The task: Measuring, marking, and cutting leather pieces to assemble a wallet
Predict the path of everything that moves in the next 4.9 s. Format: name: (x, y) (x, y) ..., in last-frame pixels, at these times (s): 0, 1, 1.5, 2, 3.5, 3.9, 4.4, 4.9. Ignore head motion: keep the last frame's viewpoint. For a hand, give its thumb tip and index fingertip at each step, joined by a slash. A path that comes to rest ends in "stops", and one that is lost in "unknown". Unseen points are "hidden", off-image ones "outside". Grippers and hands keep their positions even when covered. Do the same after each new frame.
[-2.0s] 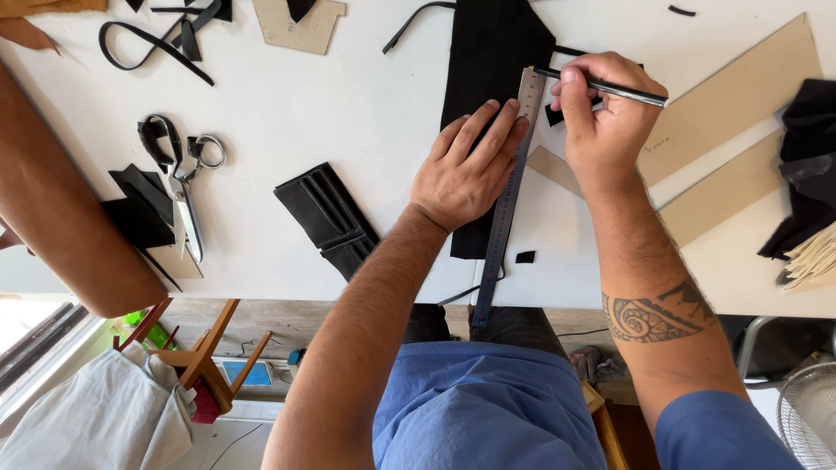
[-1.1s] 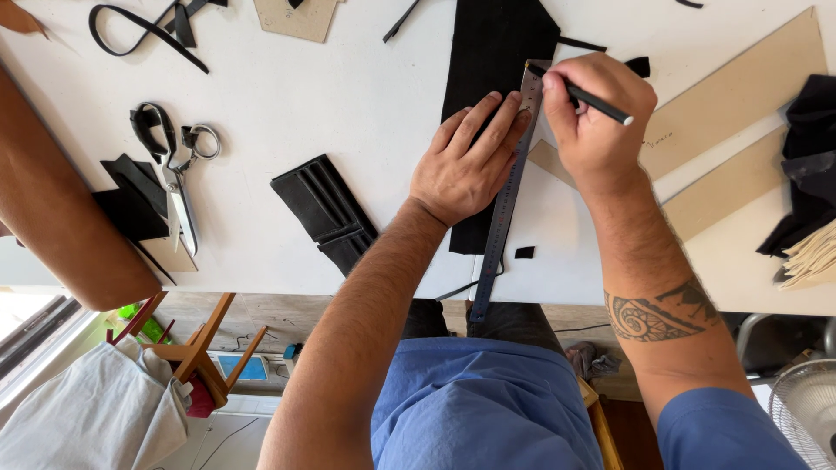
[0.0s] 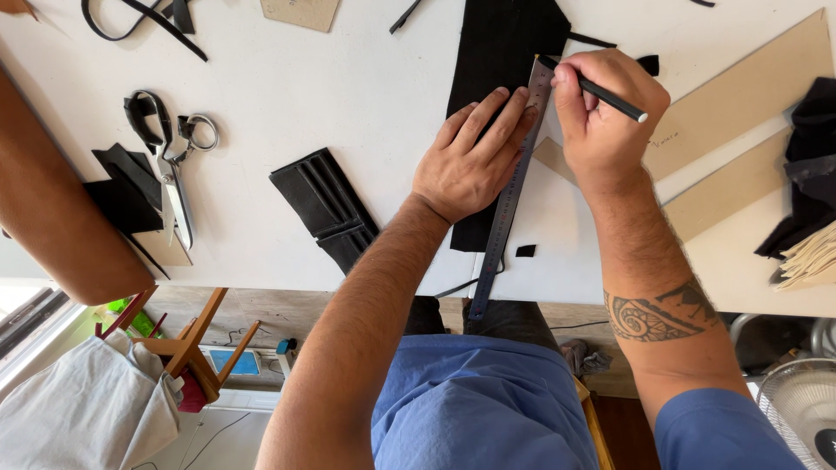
black pen: (593, 89) (586, 104) (595, 118) (513, 308) (493, 307) (491, 300) (499, 251) (516, 202)
steel ruler: (511, 187) (512, 186) (513, 186) (523, 178) (519, 182) (520, 178) (524, 169) (532, 151)
left hand: (519, 144)/(534, 108) (519, 144)/(534, 107) (519, 145)/(529, 110) (527, 161)/(537, 115) (506, 206)/(534, 117) (504, 208)/(531, 116) (545, 158)/(536, 116) (530, 104)/(564, 97)
right hand: (568, 62)/(563, 74) (558, 79)/(560, 95) (568, 87)/(562, 101) (507, 294)/(505, 284) (488, 292)/(493, 279) (487, 287)/(492, 274) (498, 233)/(505, 220) (511, 183)/(519, 166)

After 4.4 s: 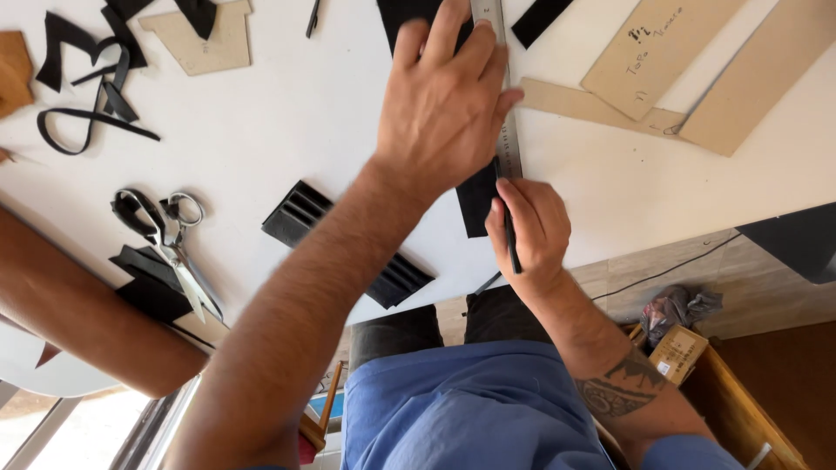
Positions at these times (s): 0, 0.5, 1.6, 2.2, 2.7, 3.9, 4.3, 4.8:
black pen: (507, 219) (502, 158) (558, 266) (639, 209) (575, 253) (728, 9) (747, 2) outside
steel ruler: (504, 117) (509, 96) (497, 124) (561, 102) (595, 68) stops
metal scissors with black-wrapped handle: (174, 255) (174, 255) (174, 255) (174, 255) (174, 255) (174, 255) (174, 255) (193, 258)
left hand: (523, 95)/(493, 53) (482, 42)/(518, 17) (501, 212)/(491, 168) (484, 209)/(469, 155) (481, 206)/(464, 155) (533, 239)/(498, 264) (410, 264)/(408, 279) (200, 295)/(176, 278)
right hand: (498, 200)/(501, 183) (488, 138)/(490, 115) (518, 269)/(546, 248) (612, 198)/(626, 191) (563, 252)/(565, 226) (698, 64)/(746, 82) (473, 230)/(491, 223) (520, 269)/(532, 262)

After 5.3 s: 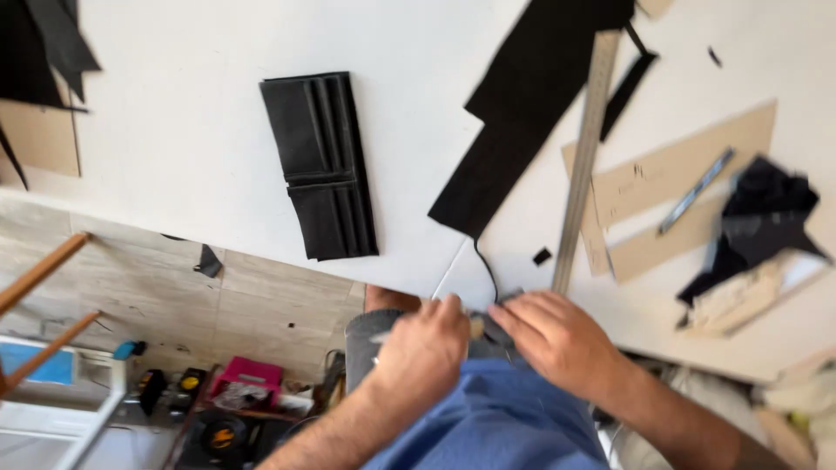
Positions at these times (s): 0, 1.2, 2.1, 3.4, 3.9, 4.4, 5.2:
large black leather piece: (529, 85) (529, 85) (529, 85) (529, 85) (529, 85) (529, 85) (516, 147)
metal scissors with black-wrapped handle: (475, 326) (535, 278) (519, 261) (531, 263) (531, 264) (546, 295) (492, 299)
thin black leather offcut: (489, 270) (470, 266) (471, 264) (463, 275) (431, 269) (440, 290) (485, 271)
left hand: (443, 335)/(452, 328) (469, 271)/(471, 266) (472, 268)/(472, 264) (461, 277)/(461, 276) (411, 257)/(408, 245) (432, 227)/(422, 220) (485, 250)/(466, 195)
right hand: (509, 324)/(493, 308) (537, 320)/(535, 300) (528, 294)/(527, 282) (541, 293)/(542, 287) (548, 290)/(537, 284) (564, 321)/(549, 298) (480, 329)/(477, 320)

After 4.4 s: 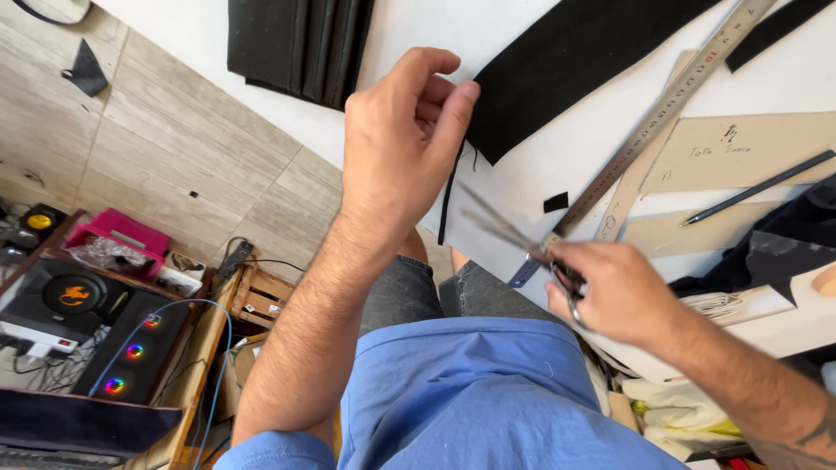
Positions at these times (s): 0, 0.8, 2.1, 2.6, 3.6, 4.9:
large black leather piece: (601, 42) (642, 10) (619, 38) (620, 39) (614, 50) (607, 49)
metal scissors with black-wrapped handle: (538, 251) (486, 234) (458, 225) (452, 226) (462, 222) (473, 225)
thin black leather offcut: (448, 196) (503, 196) hidden hidden hidden hidden
left hand: (471, 90)/(458, 71) (524, 161)/(528, 65) (518, 157)/(521, 75) (517, 155)/(519, 73) (513, 167)/(513, 84) (531, 155)/(569, 79)
right hand: (551, 286)/(541, 254) (462, 268)/(459, 255) (427, 241)/(428, 232) (420, 244)/(423, 237) (431, 243)/(434, 234) (447, 238)/(444, 235)

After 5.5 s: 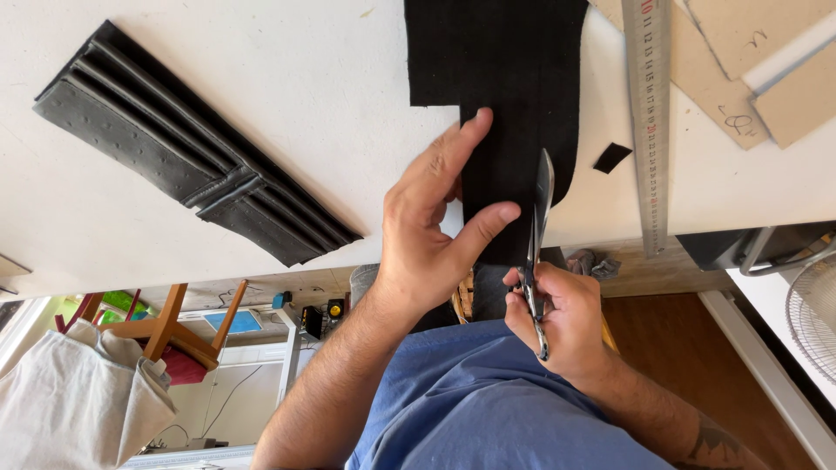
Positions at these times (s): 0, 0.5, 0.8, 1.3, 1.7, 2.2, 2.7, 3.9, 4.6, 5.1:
large black leather piece: (499, 91) (500, 99) (497, 101) (499, 104) (503, 112) (504, 114) (513, 107) (501, 97) (509, 96) (508, 92)
metal scissors with black-wrapped handle: (532, 265) (534, 248) (533, 248) (535, 259) (535, 238) (535, 244) (535, 249) (531, 246) (537, 236) (534, 237)
left hand: (515, 203)/(482, 119) (507, 195)/(478, 117) (506, 196)/(475, 118) (509, 203)/(477, 123) (509, 213)/(480, 137) (509, 214)/(480, 140) (523, 162)/(502, 70) (517, 189)/(478, 96) (521, 206)/(485, 113) (520, 204)/(481, 110)
right hand: (510, 294)/(509, 287) (508, 284)/(521, 293) (511, 283)/(523, 291) (504, 291)/(513, 298) (511, 277)/(537, 284) (515, 280)/(529, 290) (510, 283)/(515, 280) (513, 283)/(509, 271) (514, 273)/(510, 260) (515, 273)/(512, 262)

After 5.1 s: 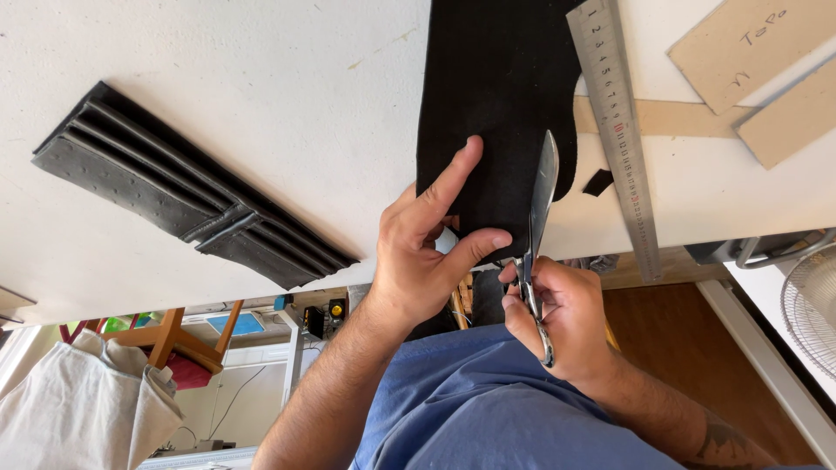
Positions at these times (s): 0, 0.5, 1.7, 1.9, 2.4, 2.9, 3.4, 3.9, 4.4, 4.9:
large black leather piece: (496, 131) (501, 131) (410, 139) (411, 145) (408, 155) (410, 151) (427, 155) (427, 156) (409, 157) (416, 153)
metal scissors with black-wrapped handle: (526, 261) (528, 267) (499, 277) (502, 282) (504, 263) (507, 270) (509, 263) (511, 262) (508, 259) (509, 271)
left hand: (511, 236)/(470, 149) (509, 239)/(469, 150) (457, 224)/(363, 110) (456, 229)/(363, 115) (459, 236)/(366, 128) (462, 240)/(371, 132) (472, 252)/(394, 150) (473, 252)/(395, 154) (416, 207)/(377, 105) (452, 219)/(360, 80)
right hand: (508, 297)/(505, 286) (511, 301)/(507, 293) (490, 318)/(487, 305) (496, 326)/(489, 308) (491, 306)/(490, 284) (493, 309)/(491, 300) (488, 307)/(496, 291) (496, 300)/(493, 290) (498, 302)/(494, 294) (491, 310)/(491, 293)

